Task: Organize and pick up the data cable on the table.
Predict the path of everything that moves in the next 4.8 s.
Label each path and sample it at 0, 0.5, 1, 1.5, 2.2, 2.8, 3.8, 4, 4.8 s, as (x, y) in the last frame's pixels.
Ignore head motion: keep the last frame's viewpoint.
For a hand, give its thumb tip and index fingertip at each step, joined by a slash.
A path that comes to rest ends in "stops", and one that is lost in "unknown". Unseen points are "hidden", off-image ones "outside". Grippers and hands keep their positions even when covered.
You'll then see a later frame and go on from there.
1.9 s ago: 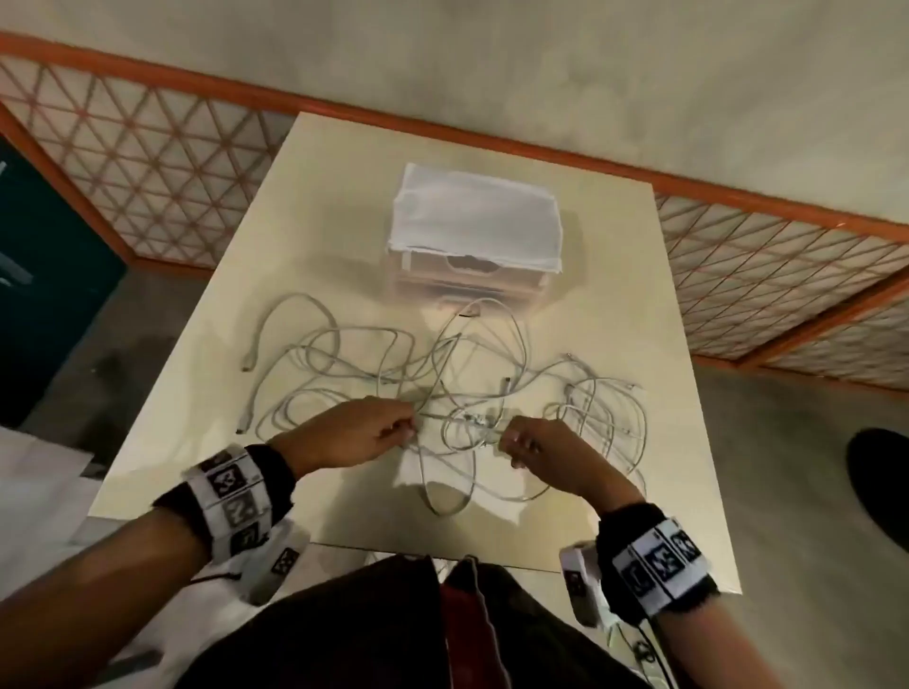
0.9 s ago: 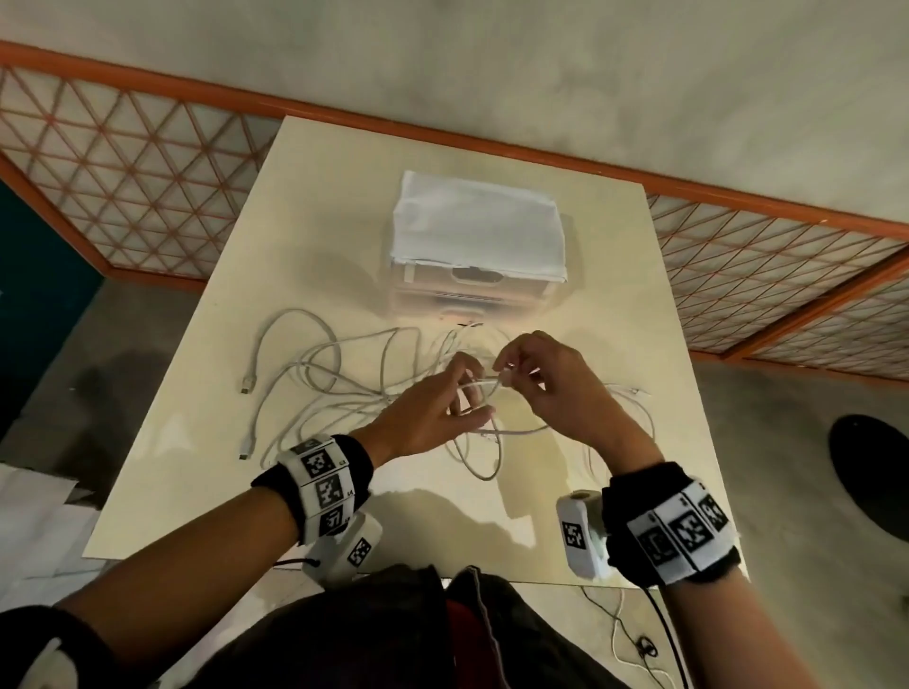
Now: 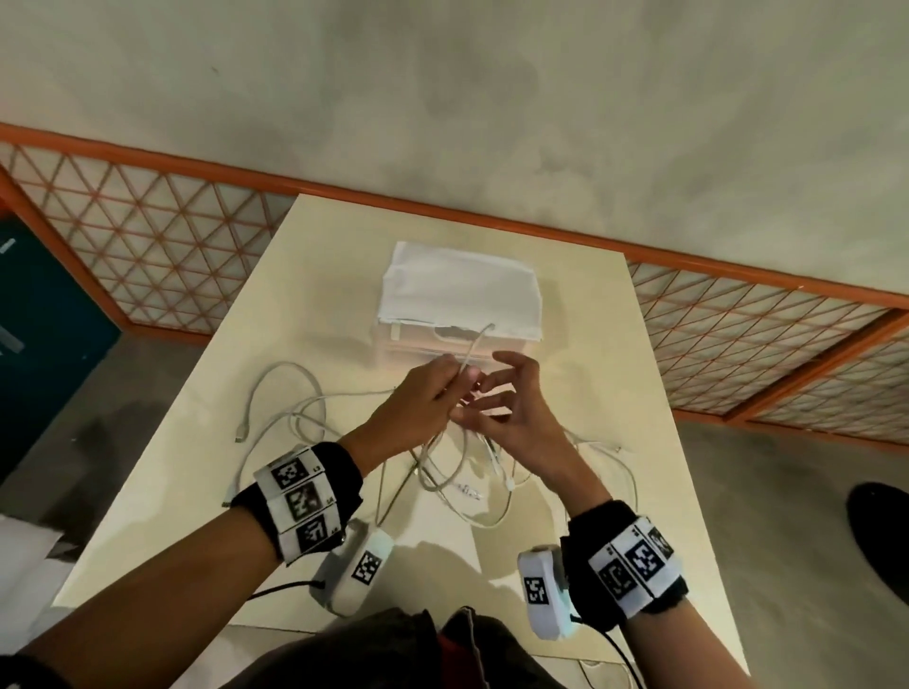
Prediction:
bunch of white data cables: (457, 433) (457, 428) (462, 442) (468, 429) (463, 438) (458, 451) (462, 451) (463, 440) (465, 424)
left hand: (474, 370)/(481, 388) (443, 305)/(473, 324) (487, 313)/(520, 334) (443, 271)/(498, 297) (386, 241)/(444, 262) (473, 371)/(461, 381) (482, 368)/(479, 388) (453, 321)/(451, 320) (428, 363)/(424, 376)
right hand: (453, 416)/(490, 361) (504, 495)/(516, 453) (445, 403)/(459, 402) (502, 434)/(512, 416) (489, 448)/(488, 465) (487, 395)/(484, 414) (493, 370)/(496, 389) (510, 410)/(513, 426) (572, 347)/(554, 341)

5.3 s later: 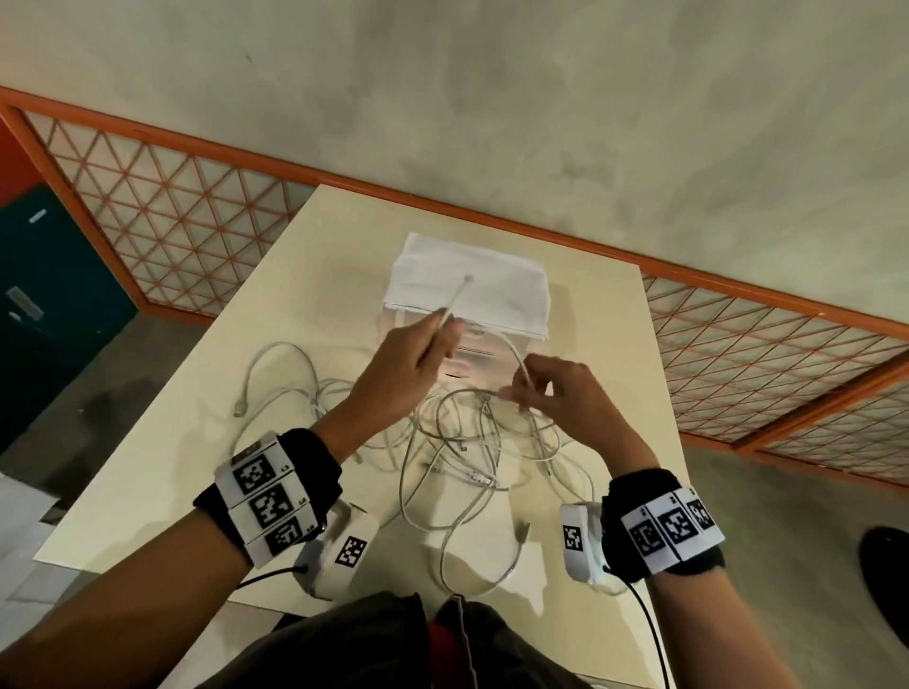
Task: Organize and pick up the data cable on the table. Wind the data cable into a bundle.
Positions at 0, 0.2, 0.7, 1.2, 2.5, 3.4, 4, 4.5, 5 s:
bunch of white data cables: (462, 426) (454, 435) (431, 432) (433, 447) (447, 435) (411, 434) (438, 441) (441, 424) (454, 418)
left hand: (459, 323)/(457, 345) (421, 280)/(418, 312) (423, 361)/(407, 385) (421, 394)/(420, 406) (455, 438)/(459, 447) (391, 272)/(409, 313) (439, 371)/(437, 377) (358, 345)/(348, 349) (401, 290)/(423, 313)
right hand: (503, 392)/(525, 398) (521, 418)/(522, 444) (463, 491)/(455, 476) (487, 431)/(485, 428) (446, 351)/(435, 354) (373, 420)/(382, 448) (459, 335)/(456, 376) (532, 360)/(518, 395) (455, 322)/(457, 365)

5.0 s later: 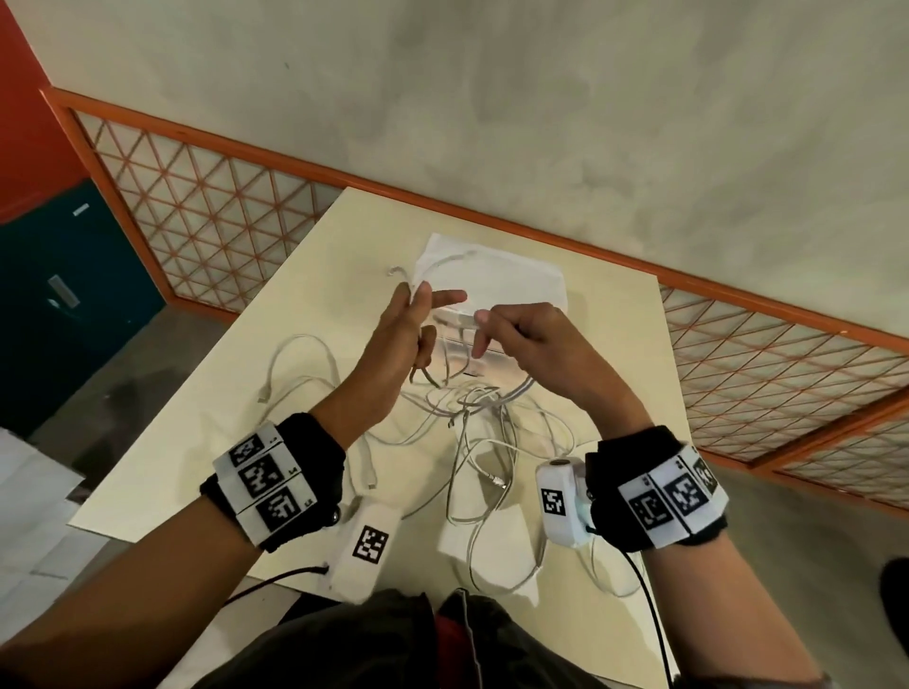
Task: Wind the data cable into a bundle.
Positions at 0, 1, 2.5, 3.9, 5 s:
bunch of white data cables: (472, 405) (472, 398) (445, 401) (463, 399) (480, 417)
left hand: (427, 281)/(447, 305) (386, 305)/(355, 325) (392, 267)/(367, 283) (382, 289)/(358, 307) (391, 305)/(368, 318)
right hand: (477, 312)/(477, 354) (532, 288)/(516, 287) (498, 391)/(502, 395) (548, 305)/(526, 320) (589, 366)/(580, 380)

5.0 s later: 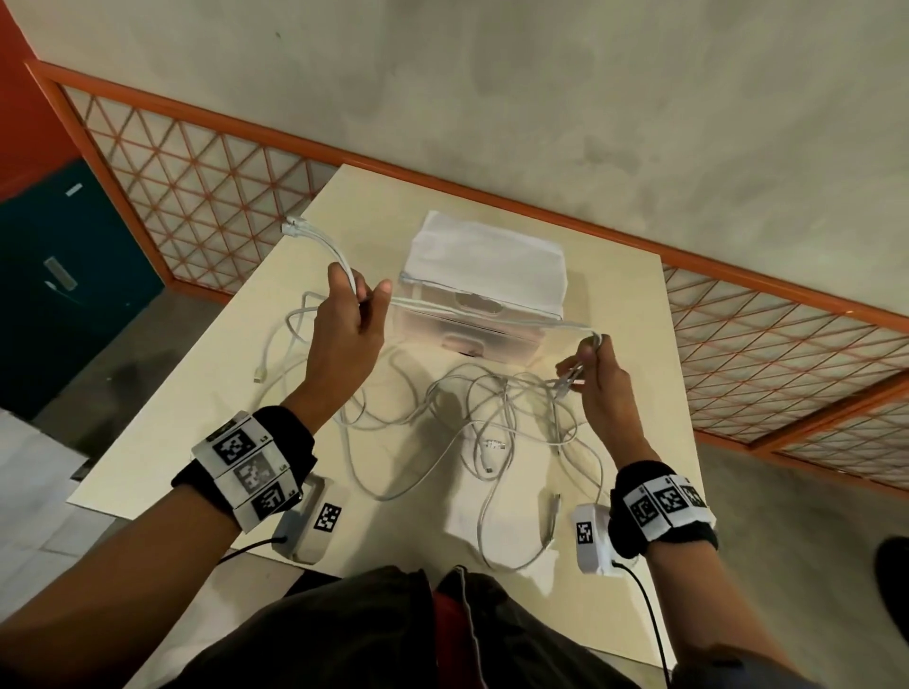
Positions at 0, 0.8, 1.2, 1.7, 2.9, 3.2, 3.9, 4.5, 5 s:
bunch of white data cables: (476, 395) (478, 399) (476, 406) (489, 410) (486, 401) (487, 398) (488, 402) (486, 401) (454, 385)
left hand: (385, 281)/(361, 295) (408, 296)/(380, 306) (429, 338)/(402, 338) (452, 331)/(426, 333) (469, 333)/(478, 357) (473, 343)/(490, 353) (480, 346)/(479, 388) (493, 360)/(485, 384) (454, 272)/(463, 310)
right hand: (587, 344)/(579, 359) (613, 338)/(596, 345) (562, 438)/(561, 448) (545, 512)/(554, 491) (517, 278)/(513, 293) (515, 266)/(516, 282) (505, 265)/(507, 280) (493, 260)/(498, 266) (448, 333)/(429, 323)

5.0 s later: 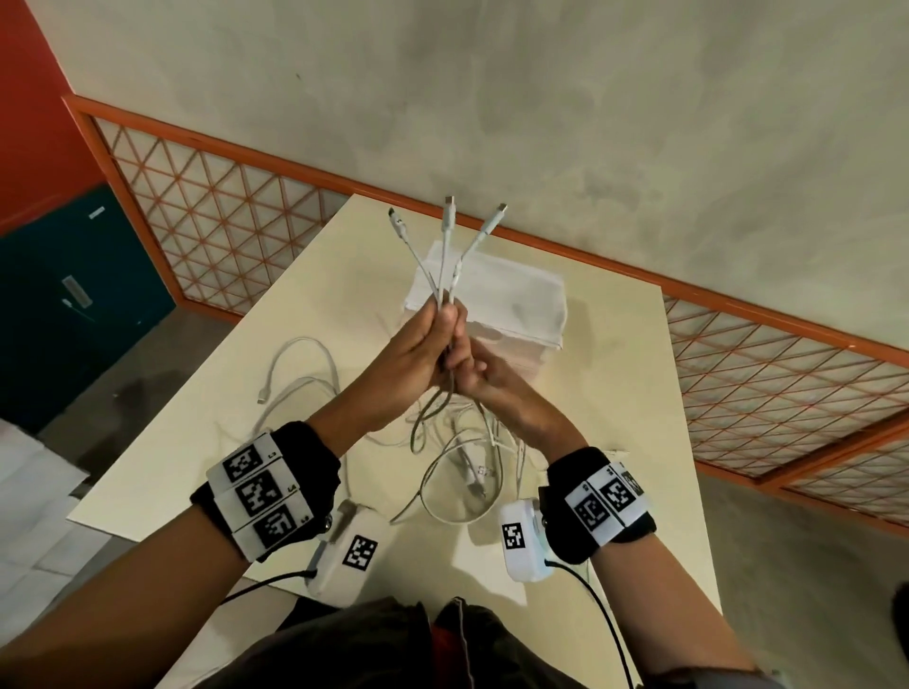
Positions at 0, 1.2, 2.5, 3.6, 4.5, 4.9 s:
bunch of white data cables: (452, 412) (462, 417) (459, 417) (447, 387) (447, 417) (441, 399)
left hand: (453, 303)/(461, 339) (448, 323)/(450, 329) (438, 330)/(414, 336) (395, 257)/(375, 282) (455, 317)/(444, 340) (397, 251)/(371, 278)
right hand: (447, 361)/(429, 351) (475, 400)/(472, 402) (492, 384)/(489, 383) (464, 409)/(467, 427) (461, 309)/(464, 350) (476, 402)/(492, 422)

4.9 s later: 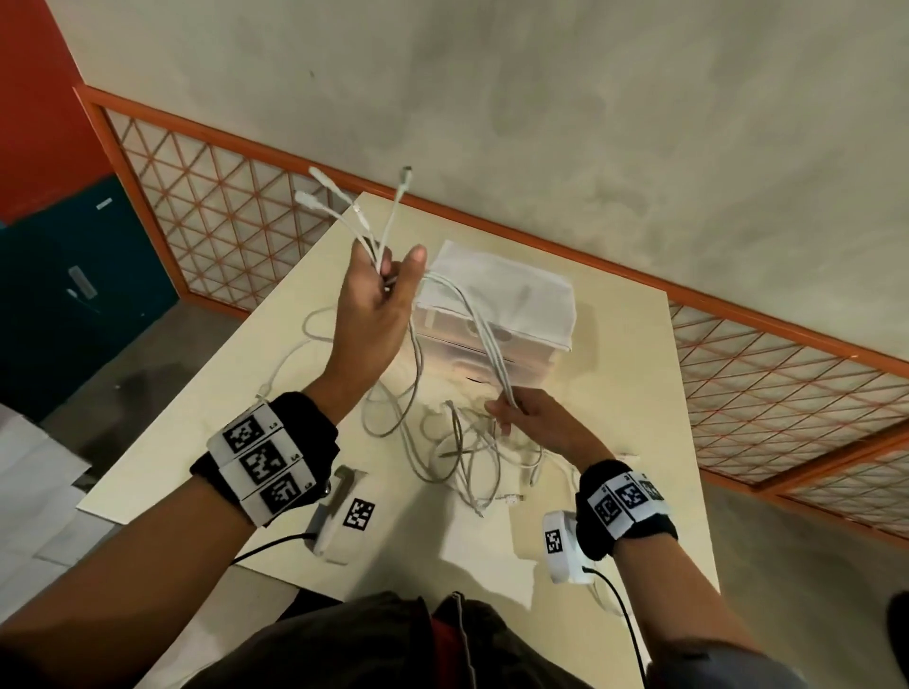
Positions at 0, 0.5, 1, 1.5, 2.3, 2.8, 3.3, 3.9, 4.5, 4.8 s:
bunch of white data cables: (454, 398) (453, 404) (455, 451) (422, 469) (370, 459) (291, 481) (284, 473) (335, 421) (342, 412) (361, 435)
left hand: (418, 250)/(391, 276) (383, 298)/(352, 316) (406, 394)/(382, 376) (358, 476)/(340, 438) (321, 404)/(294, 404) (208, 362)/(205, 383) (222, 341)/(233, 371) (327, 310)/(335, 335) (242, 216)/(257, 238) (370, 343)/(361, 343)
right hand: (486, 403)/(501, 423) (552, 343)/(563, 359) (521, 489)/(545, 534) (458, 469)/(461, 470) (410, 404)/(407, 401) (291, 401)/(260, 387) (292, 341)/(280, 343) (344, 235)/(348, 235) (396, 405)/(404, 446) (395, 407)/(397, 438)

